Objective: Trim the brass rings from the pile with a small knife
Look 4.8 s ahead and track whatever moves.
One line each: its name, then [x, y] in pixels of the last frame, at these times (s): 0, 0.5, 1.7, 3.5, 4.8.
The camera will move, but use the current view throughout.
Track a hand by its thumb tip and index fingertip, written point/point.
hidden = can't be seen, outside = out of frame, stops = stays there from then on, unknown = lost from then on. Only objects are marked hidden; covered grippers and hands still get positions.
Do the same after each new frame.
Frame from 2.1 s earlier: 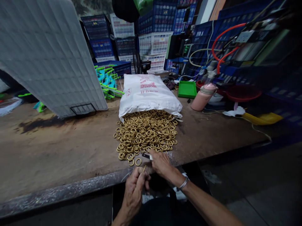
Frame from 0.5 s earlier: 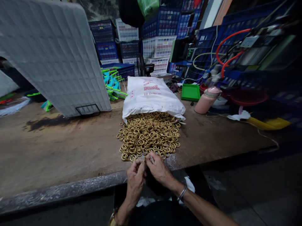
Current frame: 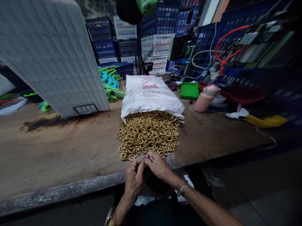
small knife with white handle: [151, 158] [151, 157] [147, 163] [151, 143] [153, 156]
brass ring: hidden hidden hidden [143, 150] [146, 165]
left hand: [145, 163]/[146, 166] [145, 161]/[145, 168] [143, 162]/[142, 166] [138, 152]/[138, 150] [145, 164]/[147, 172]
right hand: [145, 158]/[147, 162] [146, 158]/[146, 163] [152, 166]/[145, 165] [145, 146]/[146, 149] [147, 158]/[150, 166]

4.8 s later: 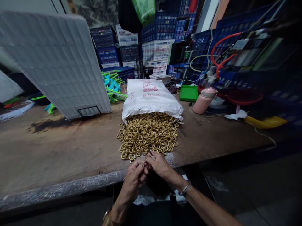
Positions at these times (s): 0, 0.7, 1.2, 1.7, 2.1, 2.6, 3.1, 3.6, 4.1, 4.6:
small knife with white handle: [152, 155] [149, 164] [144, 154] [151, 147] [157, 145] [156, 145] [153, 148] [153, 145] [151, 148] [147, 151]
handful of brass rings: hidden hidden [138, 185] [136, 173] hidden hidden hidden hidden hidden hidden
left hand: [144, 162]/[146, 170] [145, 168]/[146, 176] [141, 170]/[143, 172] [139, 160]/[140, 165] [144, 153]/[145, 154] [146, 155]/[150, 152] [148, 151]/[149, 154] [145, 148]/[148, 155] [142, 146]/[143, 151] [142, 148]/[143, 155]
right hand: [147, 156]/[149, 165] [156, 168]/[151, 164] [147, 155]/[146, 152] [149, 148]/[148, 150] [151, 145]/[152, 149] [149, 149]/[149, 151] [148, 147]/[150, 153] [149, 145]/[150, 150] [153, 150]/[148, 149] [153, 155]/[148, 153]

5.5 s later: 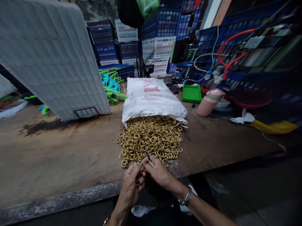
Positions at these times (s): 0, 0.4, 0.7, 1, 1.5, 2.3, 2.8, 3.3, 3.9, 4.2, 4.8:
small knife with white handle: [151, 161] [150, 164] [155, 158] [152, 159] [153, 164] [154, 167] [151, 156] [153, 153] [161, 170] [159, 171] [153, 175]
handful of brass rings: [137, 181] hidden hidden hidden hidden [153, 193] hidden hidden hidden hidden hidden
brass ring: [142, 167] [144, 169] [143, 169] [144, 170] [145, 174] [152, 187] hidden hidden hidden hidden hidden
left hand: [139, 164]/[141, 169] [142, 166]/[143, 167] [142, 165]/[140, 166] [144, 166]/[143, 167] [144, 172]/[143, 177] [152, 187]/[150, 193] [157, 191]/[157, 201] unknown
right hand: [144, 163]/[143, 167] [145, 165]/[143, 165] [149, 158]/[148, 162] [146, 159]/[149, 171] [148, 165]/[147, 171] [160, 171]/[155, 168] [158, 158]/[155, 155] [158, 156]/[156, 152] [154, 169]/[155, 171] [153, 171]/[155, 176] [160, 181]/[153, 177]

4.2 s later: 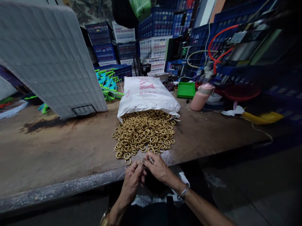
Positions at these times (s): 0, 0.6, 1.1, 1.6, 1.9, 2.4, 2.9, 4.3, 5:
small knife with white handle: [150, 159] [145, 164] [144, 154] [142, 151] [141, 149] [153, 148] [152, 151] [143, 151] [141, 157]
brass ring: [143, 163] [138, 163] [139, 172] [132, 176] [132, 178] hidden hidden hidden hidden
brass ring: hidden hidden hidden hidden hidden [144, 151] [144, 157] [133, 179] hidden
left hand: [144, 163]/[144, 171] [141, 162]/[142, 167] [138, 171]/[141, 177] [133, 166]/[135, 168] [134, 165]/[135, 170] [140, 152]/[140, 151] [143, 156]/[143, 161] [135, 162]/[139, 168] [133, 159]/[134, 160]
right hand: [144, 160]/[146, 164] [152, 170]/[145, 166] [150, 157]/[146, 151] [147, 152]/[144, 149] [148, 151]/[145, 149] [147, 148]/[148, 152] [145, 152]/[146, 158] [148, 154]/[146, 151] [144, 159]/[140, 155]

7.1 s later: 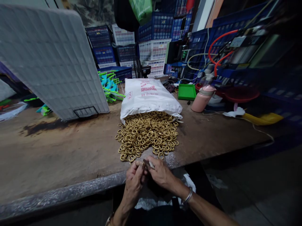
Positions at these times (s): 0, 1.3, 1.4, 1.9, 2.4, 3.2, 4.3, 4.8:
small knife with white handle: [150, 164] [155, 141] [156, 141] [158, 145] [155, 150] [150, 159] [149, 143] [155, 150]
brass ring: hidden hidden hidden [151, 148] [147, 152] [144, 156] hidden hidden
left hand: [144, 163]/[144, 170] [142, 160]/[143, 162] [143, 159]/[143, 162] [149, 149]/[150, 149] [151, 155]/[151, 158] [148, 155]/[147, 160] [140, 158]/[141, 161] [143, 157]/[144, 154]
right hand: [149, 165]/[147, 167] [160, 143]/[158, 141] [161, 142]/[158, 141] [153, 143]/[153, 147] [148, 150]/[152, 155] [156, 162]/[150, 160] [153, 145]/[150, 144] [149, 156]/[149, 159]

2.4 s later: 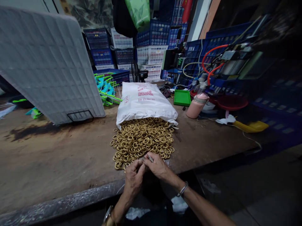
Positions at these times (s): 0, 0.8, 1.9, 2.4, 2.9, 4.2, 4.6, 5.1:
small knife with white handle: [151, 159] [146, 167] [145, 150] [151, 158] [149, 163] [143, 170] [135, 150] [132, 144]
handful of brass rings: hidden hidden [134, 181] hidden hidden hidden [131, 188] [126, 182]
brass ring: hidden hidden hidden [142, 167] [141, 169] [136, 171] hidden hidden
left hand: [146, 165]/[147, 167] [143, 164]/[142, 169] [135, 168]/[137, 170] [139, 167]/[139, 163] [141, 169]/[142, 171] [139, 170]/[139, 176] [133, 171]/[138, 178] [126, 169]/[129, 171]
right hand: [143, 158]/[147, 164] [152, 170]/[145, 168] [149, 152]/[146, 151] [144, 165]/[144, 167] [142, 163]/[146, 171] [149, 170]/[144, 167] [141, 153]/[136, 146] [137, 145]/[134, 144]

